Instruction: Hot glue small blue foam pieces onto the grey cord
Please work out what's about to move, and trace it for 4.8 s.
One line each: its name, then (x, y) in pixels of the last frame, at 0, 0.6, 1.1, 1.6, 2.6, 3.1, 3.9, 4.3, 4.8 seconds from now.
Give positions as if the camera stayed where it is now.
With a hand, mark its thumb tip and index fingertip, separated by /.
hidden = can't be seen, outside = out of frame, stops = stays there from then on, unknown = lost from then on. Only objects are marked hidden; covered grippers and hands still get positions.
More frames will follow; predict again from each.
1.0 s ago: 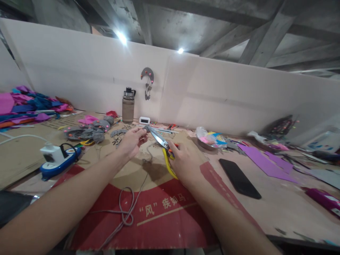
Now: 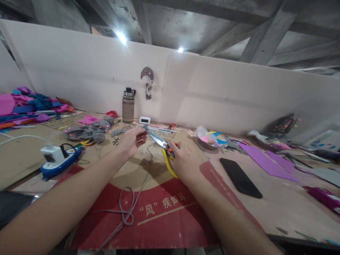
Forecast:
scissors with yellow and red handles: (166, 147) (166, 148) (165, 148) (168, 146) (173, 144) (179, 143) (179, 143) (179, 143) (168, 146)
small blue and grey foam piece: (146, 127) (146, 129) (146, 128) (145, 128) (162, 145) (166, 143) (166, 141) (167, 141) (150, 130)
left hand: (145, 130)/(145, 130) (145, 131)/(144, 131) (145, 131)/(144, 130) (144, 131)/(143, 130) (161, 144)/(160, 148) (166, 148)/(168, 143) (166, 145)/(165, 145) (166, 145)/(164, 147) (152, 131)/(150, 133)
right hand: (171, 153)/(168, 143) (172, 154)/(168, 142) (170, 155)/(167, 144) (173, 151)/(170, 143) (165, 148)/(167, 138) (168, 144)/(173, 137) (167, 144)/(172, 137) (167, 144)/(171, 137) (170, 152)/(168, 141)

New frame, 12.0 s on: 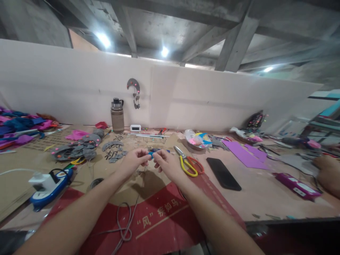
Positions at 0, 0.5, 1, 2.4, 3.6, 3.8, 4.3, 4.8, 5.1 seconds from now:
small blue and grey foam piece: (151, 154) (151, 176) (153, 179) stops
left hand: (152, 156)/(150, 157) (145, 148)/(145, 152) (153, 156)/(152, 161) (148, 154)/(144, 160) (124, 135)/(122, 138) (114, 132)/(113, 133) (140, 149)/(142, 149) (139, 146)/(138, 150) (146, 154)/(144, 158)
right hand: (155, 153)/(156, 158) (154, 173)/(156, 180) (156, 159)/(152, 157) (158, 158)/(158, 160) (135, 192)/(128, 199) (132, 202)/(126, 210) (145, 153)/(146, 138) (158, 145)/(155, 150) (160, 145)/(158, 151)

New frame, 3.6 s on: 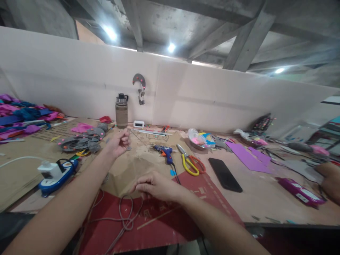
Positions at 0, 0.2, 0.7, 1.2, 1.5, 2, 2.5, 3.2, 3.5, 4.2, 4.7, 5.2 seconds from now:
small blue and grey foam piece: (155, 174) (155, 174) (155, 174) (155, 174) (155, 174) (155, 174) (154, 164) (153, 149) stops
left hand: (128, 130)/(126, 133) (119, 126)/(117, 128) (144, 145)/(146, 145) (143, 141)/(141, 145) (149, 150)/(147, 153) (155, 159)/(155, 160) (156, 175)/(159, 177) (153, 150)/(152, 154) (150, 144)/(152, 150) (153, 147)/(152, 152) (154, 149)/(153, 154) (154, 150)/(153, 154)
right hand: (137, 185)/(130, 192) (134, 194)/(128, 201) (149, 148)/(150, 134) (161, 142)/(158, 146) (164, 141)/(162, 147) (158, 147)/(154, 149) (156, 149)/(152, 151) (156, 148)/(154, 149) (157, 148)/(158, 151) (157, 148)/(158, 150) (160, 151)/(156, 152) (159, 149)/(155, 150)

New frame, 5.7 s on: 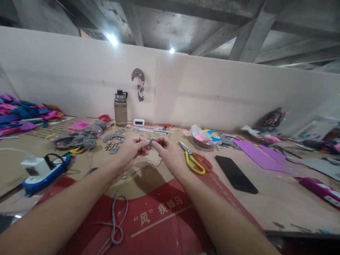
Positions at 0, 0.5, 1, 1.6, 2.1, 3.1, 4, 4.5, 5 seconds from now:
scissors with yellow and red handles: (193, 158) (193, 158) (193, 158) (193, 158) (193, 158) (188, 158) (159, 154) stops
small blue and grey foam piece: (151, 142) (153, 143) (153, 144) (148, 139) (157, 146) (144, 139) (134, 132) stops
left hand: (151, 141)/(149, 146) (151, 141)/(150, 146) (153, 143)/(151, 149) (149, 138)/(148, 142) (155, 146)/(157, 148) (146, 139)/(146, 143) (136, 133)/(136, 134) stops
right hand: (155, 142)/(155, 143) (159, 141)/(157, 141) (157, 145)/(155, 146) (160, 141)/(157, 139) (157, 141)/(156, 140) (194, 160)/(198, 158) (161, 160)/(157, 144) (164, 160)/(159, 145) (164, 159)/(160, 145)

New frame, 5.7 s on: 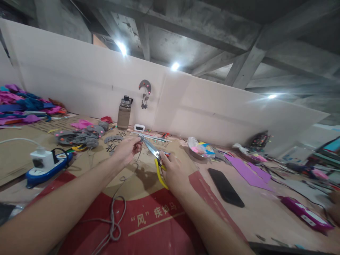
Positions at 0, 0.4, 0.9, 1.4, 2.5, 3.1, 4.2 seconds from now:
scissors with yellow and red handles: (159, 159) (159, 159) (160, 158) (160, 159) (159, 161) (160, 159) (198, 174)
small blue and grey foam piece: (142, 137) (143, 139) (142, 136) (143, 138) (143, 138) (143, 137) (147, 146)
left hand: (142, 139)/(141, 140) (141, 139)/(141, 140) (141, 138)/(140, 139) (143, 138)/(142, 139) (143, 139)/(142, 140) (142, 139)/(141, 140) (146, 147)/(147, 147)
right hand: (163, 166)/(160, 152) (163, 166)/(160, 153) (164, 165)/(161, 153) (164, 166)/(161, 153) (162, 165)/(159, 154) (163, 166)/(160, 153) (173, 152)/(169, 153)

